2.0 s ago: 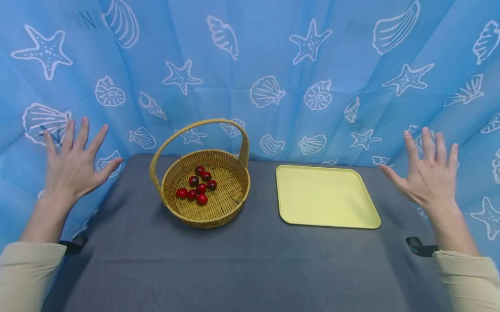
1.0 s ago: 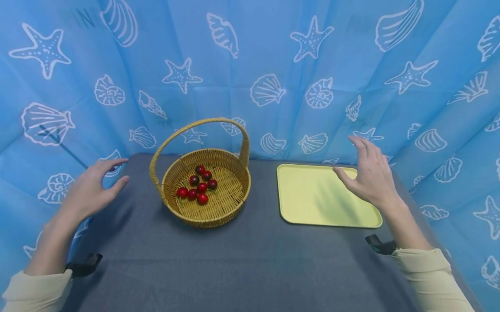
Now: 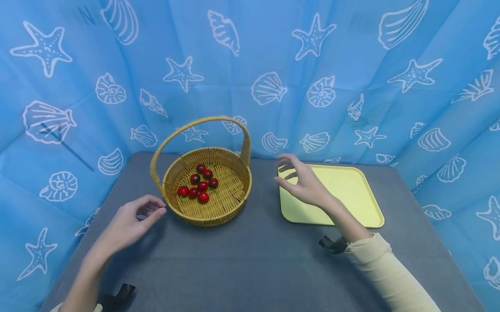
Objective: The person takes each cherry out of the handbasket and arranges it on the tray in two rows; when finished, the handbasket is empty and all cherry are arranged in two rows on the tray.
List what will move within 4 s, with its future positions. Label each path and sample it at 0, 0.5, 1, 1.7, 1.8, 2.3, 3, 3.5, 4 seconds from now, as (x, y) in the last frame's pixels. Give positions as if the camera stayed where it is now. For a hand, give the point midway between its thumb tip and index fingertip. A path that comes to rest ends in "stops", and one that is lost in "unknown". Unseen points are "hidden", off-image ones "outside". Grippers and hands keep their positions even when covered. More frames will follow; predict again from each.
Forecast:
red cherry: (213, 183) (213, 183) (213, 183) (213, 183) (213, 183) (213, 183) (214, 184) (210, 195) (213, 192)
right hand: (280, 168) (247, 173) (222, 172) (213, 170) (214, 173) (217, 181) (218, 185) (216, 187) (216, 194)

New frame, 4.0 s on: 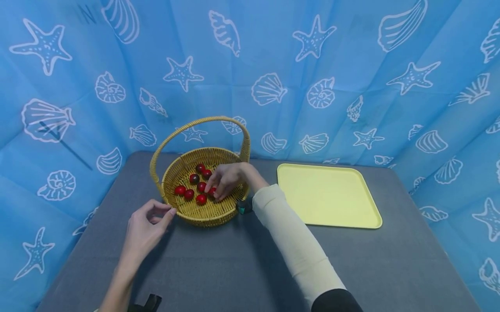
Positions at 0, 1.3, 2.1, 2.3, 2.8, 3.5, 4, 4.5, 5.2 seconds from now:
red cherry: (212, 192) (262, 164) (291, 166) (291, 169) stops
right hand: (216, 194) (267, 165) (294, 168) (295, 171) (296, 172) (298, 164) (284, 163) (259, 171) (218, 173)

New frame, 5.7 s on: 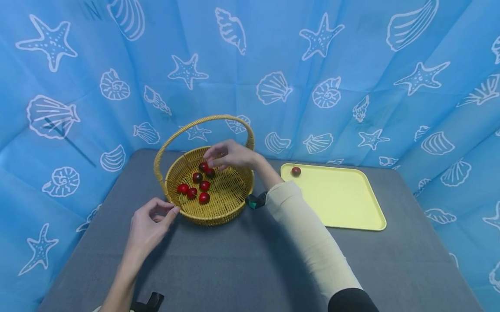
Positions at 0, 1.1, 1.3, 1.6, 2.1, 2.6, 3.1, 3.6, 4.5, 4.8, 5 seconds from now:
red cherry: (209, 172) (208, 172) (209, 173) (212, 174) (210, 168) (217, 168) (238, 163) (275, 161) (312, 166) (313, 170) (313, 171)
right hand: (212, 162) (213, 171) (213, 174) (215, 176) (213, 170) (220, 169) (242, 166) (279, 164) (315, 168) stops

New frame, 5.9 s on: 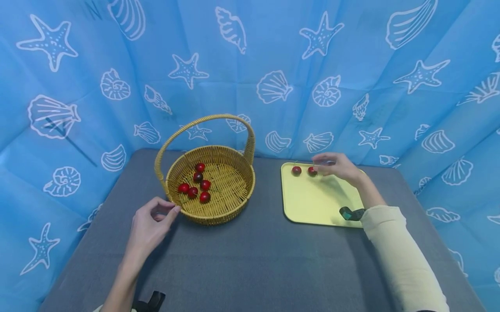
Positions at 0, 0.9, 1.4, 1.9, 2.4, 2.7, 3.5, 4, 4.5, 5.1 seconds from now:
red cherry: (205, 185) (205, 185) (205, 185) (205, 185) (205, 185) (205, 185) (205, 185) (205, 185) (207, 185) (215, 177)
right hand: (318, 164) (288, 163) (263, 170) (233, 169) (216, 170) (211, 171) (209, 174) (209, 184) (211, 186) (219, 178)

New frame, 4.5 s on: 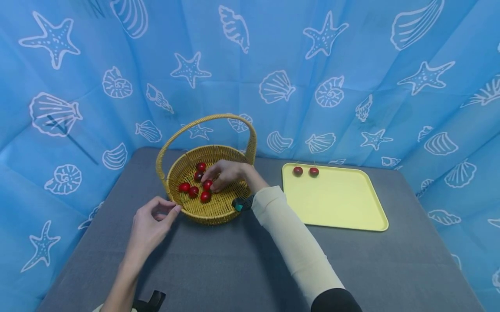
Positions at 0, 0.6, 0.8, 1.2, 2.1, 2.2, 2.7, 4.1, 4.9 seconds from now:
red cherry: (208, 185) (217, 177) (222, 175) (239, 175) (299, 160) (307, 157) (327, 161) (333, 173) (333, 173)
right hand: (212, 186) (220, 177) (225, 175) (244, 176) (303, 163) (311, 160) (332, 161) (336, 173) (342, 165)

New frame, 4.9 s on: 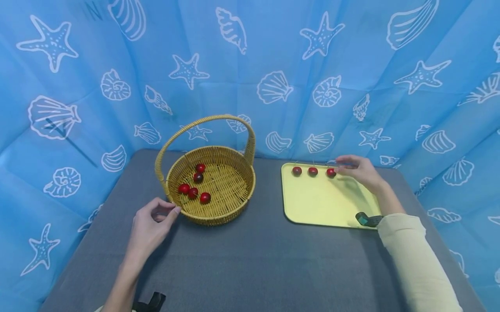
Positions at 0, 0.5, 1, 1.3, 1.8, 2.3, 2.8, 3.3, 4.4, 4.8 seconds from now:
right hand: (341, 165) (334, 161) (320, 160) (306, 163) (284, 170) (259, 180) (235, 185) (216, 183) (206, 183) (210, 184)

